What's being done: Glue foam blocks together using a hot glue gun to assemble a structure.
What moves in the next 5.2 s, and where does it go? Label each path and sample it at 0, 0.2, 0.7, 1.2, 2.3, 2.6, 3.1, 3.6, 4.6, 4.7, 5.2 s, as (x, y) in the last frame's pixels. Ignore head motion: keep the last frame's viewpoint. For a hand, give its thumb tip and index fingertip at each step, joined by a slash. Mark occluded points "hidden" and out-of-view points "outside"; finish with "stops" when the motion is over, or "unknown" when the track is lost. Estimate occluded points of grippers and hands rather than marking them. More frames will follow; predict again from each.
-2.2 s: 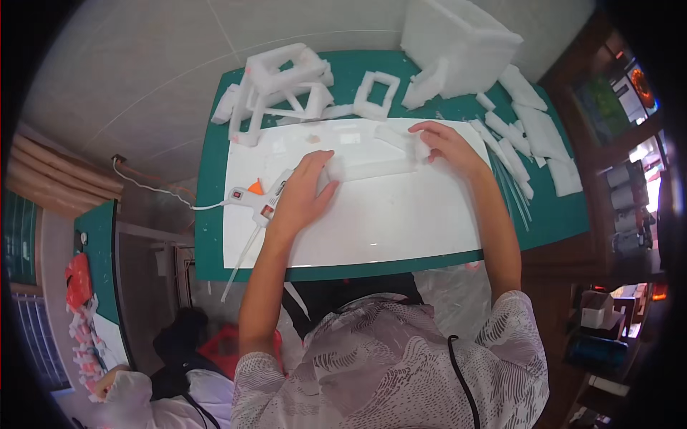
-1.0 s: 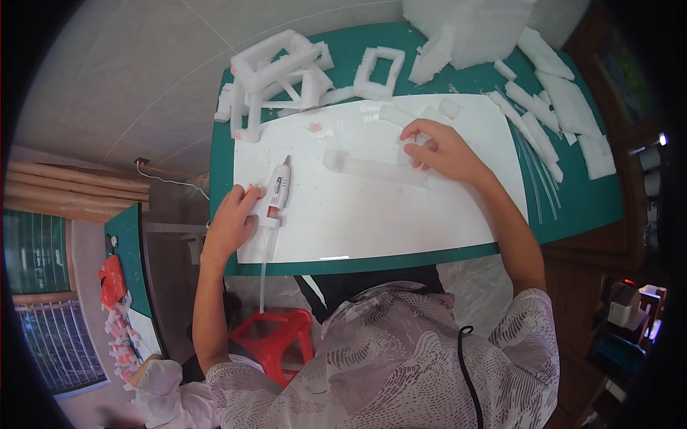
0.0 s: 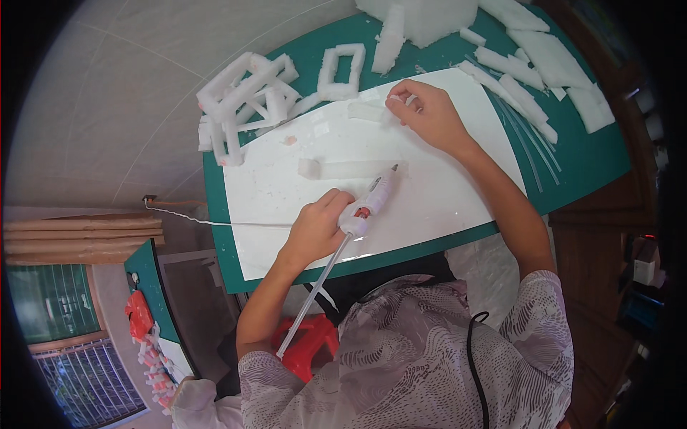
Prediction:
white hot glue gun: (367, 204) (368, 203) (366, 200) (365, 207) (364, 214) (364, 214) (366, 218) (363, 221) (288, 226) stops
small white foam block: (390, 112) (389, 113) (390, 113) (390, 112) (375, 164) (376, 164) (376, 165) (376, 165) (415, 166) (414, 165) (407, 165)
left hand: (349, 224)/(352, 201) (351, 222)/(353, 201) (352, 219)/(350, 200) (348, 225)/(348, 208) (346, 232)/(345, 216) (345, 233)/(345, 216) (343, 240)/(346, 220) (346, 240)/(343, 224) (264, 242)/(266, 221) (264, 230)/(265, 209) (313, 177)/(316, 153)
right hand: (389, 106)/(393, 101) (389, 106)/(392, 101) (388, 107)/(393, 101) (388, 106)/(394, 101) (372, 151)/(372, 154) (372, 153)/(372, 155) (372, 153)/(372, 154) (373, 154)/(373, 155) (422, 177)/(420, 155) (421, 177)/(420, 154) (410, 178)/(411, 153)

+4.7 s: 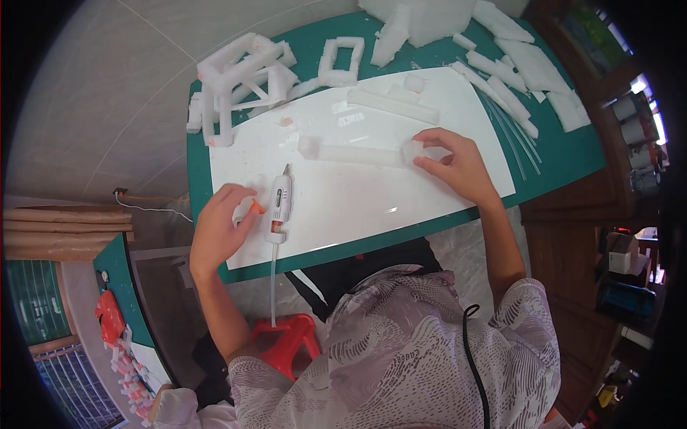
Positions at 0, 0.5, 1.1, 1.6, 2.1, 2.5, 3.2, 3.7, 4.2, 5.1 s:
left hand: (254, 214)/(256, 191) (310, 158)/(315, 135) (311, 155)/(318, 132) (310, 157)/(318, 120) (310, 158)/(319, 123) (311, 157)/(319, 123) (313, 171)/(320, 131) (311, 164)/(323, 127) (313, 164)/(323, 125) (313, 176)/(322, 137)
right hand: (418, 162)/(417, 141) (407, 163)/(408, 140) (405, 166)/(407, 147) (404, 166)/(404, 148) (405, 166)/(406, 149) (405, 166)/(405, 148) (411, 158)/(410, 131) (408, 166)/(408, 131) (408, 165)/(408, 135) (414, 168)/(407, 128)

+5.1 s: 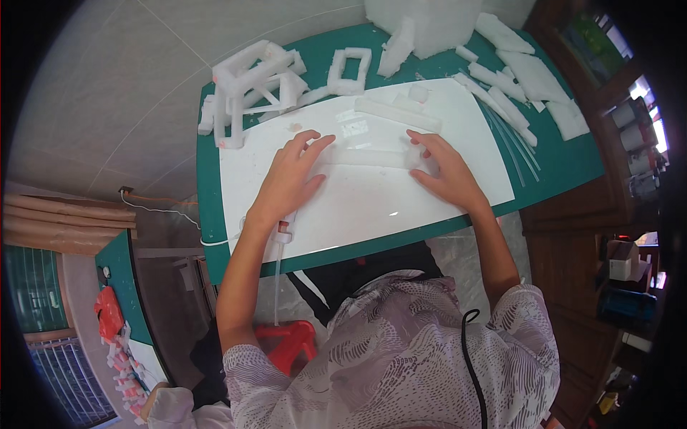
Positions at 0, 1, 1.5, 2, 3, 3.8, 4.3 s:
white hot glue gun: (286, 220) (276, 204) (280, 184) (278, 169) (273, 180) (358, 181) (356, 189)
small white foam block: (415, 157) (411, 157) (412, 156) (412, 158) (412, 163) (408, 173) (408, 174)
left hand: (320, 180)/(330, 142) (256, 233)/(263, 208) (280, 204)/(273, 198) (282, 187)/(270, 185) (279, 202)/(273, 198) (354, 202)/(342, 193) (351, 211)/(338, 198)
right hand: (417, 174)/(411, 136) (412, 172)/(416, 150) (413, 172)/(416, 150) (413, 172)/(416, 152) (413, 175)/(416, 154) (410, 187)/(409, 160) (412, 189)/(410, 160)

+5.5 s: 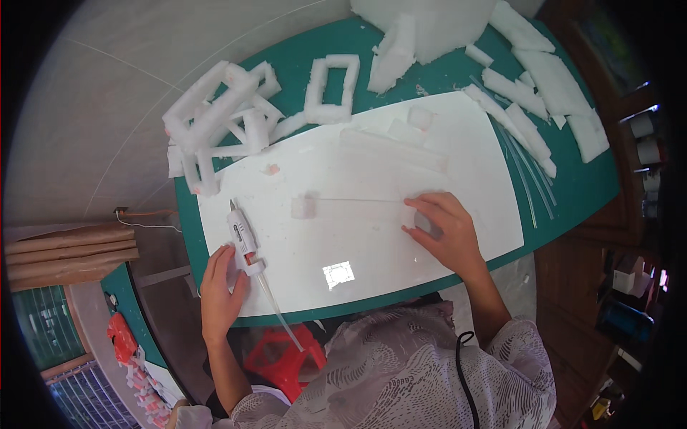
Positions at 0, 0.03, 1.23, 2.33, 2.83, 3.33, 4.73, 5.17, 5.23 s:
long foam strip with end block: (355, 209) (355, 208) (372, 204) (386, 211) hidden hidden (324, 197) (354, 207) (355, 207)
small white foam block: (409, 214) (409, 213) (404, 204) (403, 204) (402, 203) (399, 205) (416, 204) stops
long straight white foam strip: (394, 149) (394, 149) (396, 149) (352, 195) (347, 196) (344, 197) (352, 192) stops
left hand: (239, 277)/(230, 250) (240, 276)/(230, 249) (390, 166)/(403, 147) (381, 216)/(398, 203) (380, 217)/(402, 204) (368, 215)/(400, 203) (379, 213)/(392, 196) (291, 222)/(291, 199) (294, 221)/(295, 200)
right hand: (411, 227)/(411, 201) (411, 227)/(411, 201) (405, 219)/(407, 195) (401, 219)/(405, 194) (403, 218)/(407, 194) (399, 217)/(403, 194) (417, 211)/(416, 193) stops

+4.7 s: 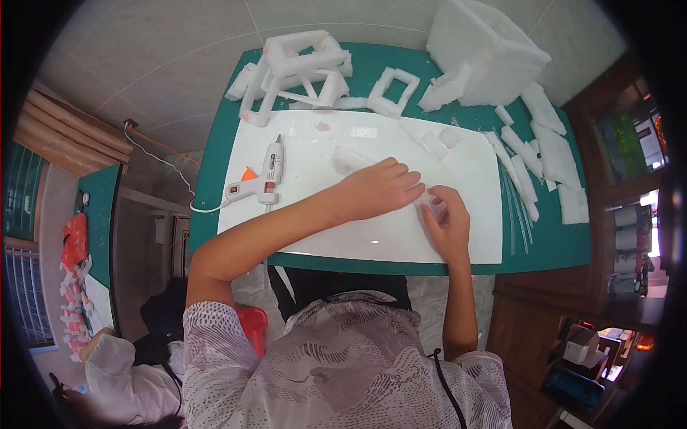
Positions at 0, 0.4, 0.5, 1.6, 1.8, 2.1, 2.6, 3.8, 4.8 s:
long foam strip with end block: (356, 168) (379, 184) (379, 184) (378, 187) (381, 189) (379, 193) (381, 194) (366, 98) (368, 90)
small white foam block: (426, 202) (429, 203) (429, 203) (420, 198) (423, 196) (422, 189) (423, 191) (397, 80) (384, 65)
long straight white foam strip: (381, 173) (382, 172) (382, 172) (381, 174) (386, 172) (386, 168) (387, 172) (358, 75) (370, 83)
left hand: (396, 197)/(411, 187) (323, 175)/(334, 155) (326, 175)/(336, 157) (322, 177)/(343, 160) (329, 185)/(351, 152) (337, 192)/(358, 150) (342, 194)/(362, 152) (338, 115)/(332, 74) (346, 150)/(362, 121)
right hand: (425, 209)/(430, 192) (426, 208)/(432, 193) (426, 208)/(432, 192) (423, 209)/(429, 193) (427, 205)/(433, 189) (426, 202)/(436, 178) (417, 212)/(425, 175) (421, 205)/(439, 168) (421, 201)/(423, 184)

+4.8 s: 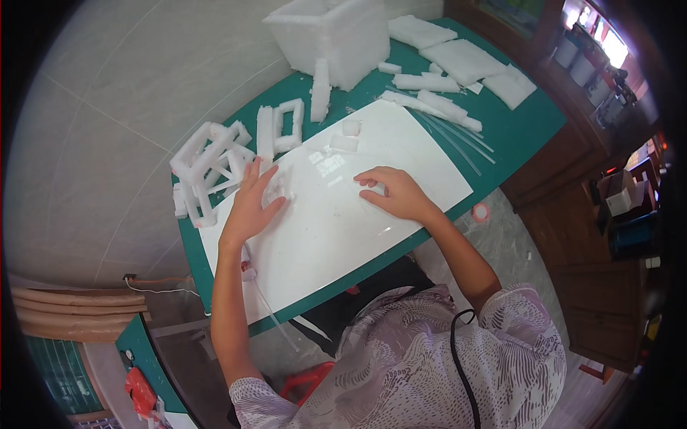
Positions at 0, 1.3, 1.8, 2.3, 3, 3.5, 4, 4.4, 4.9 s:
medium white foam offcut: (442, 104) (434, 83) (438, 101) (396, 92) (386, 105) (381, 108) (383, 108) (314, 186) (277, 252)
long rough white foam offcut: (432, 109) (432, 109) (432, 109) (432, 109) (432, 109) (396, 120) (403, 121) (312, 195) (259, 221)
left hand: (280, 201)/(275, 171) (229, 287)/(230, 282) (230, 294)/(231, 288) (232, 292)/(233, 286) (235, 300)/(234, 293) (239, 303)/(238, 296) (244, 302)/(243, 295) (240, 288)/(257, 258) (286, 275)/(255, 258)
right hand: (363, 195)/(356, 181) (439, 100)/(445, 84) (444, 108)/(445, 99) (410, 99)/(406, 88) (391, 114)/(387, 102) (387, 115)/(383, 102) (389, 120)/(384, 103) (361, 193)/(341, 180) (330, 266)/(318, 250)

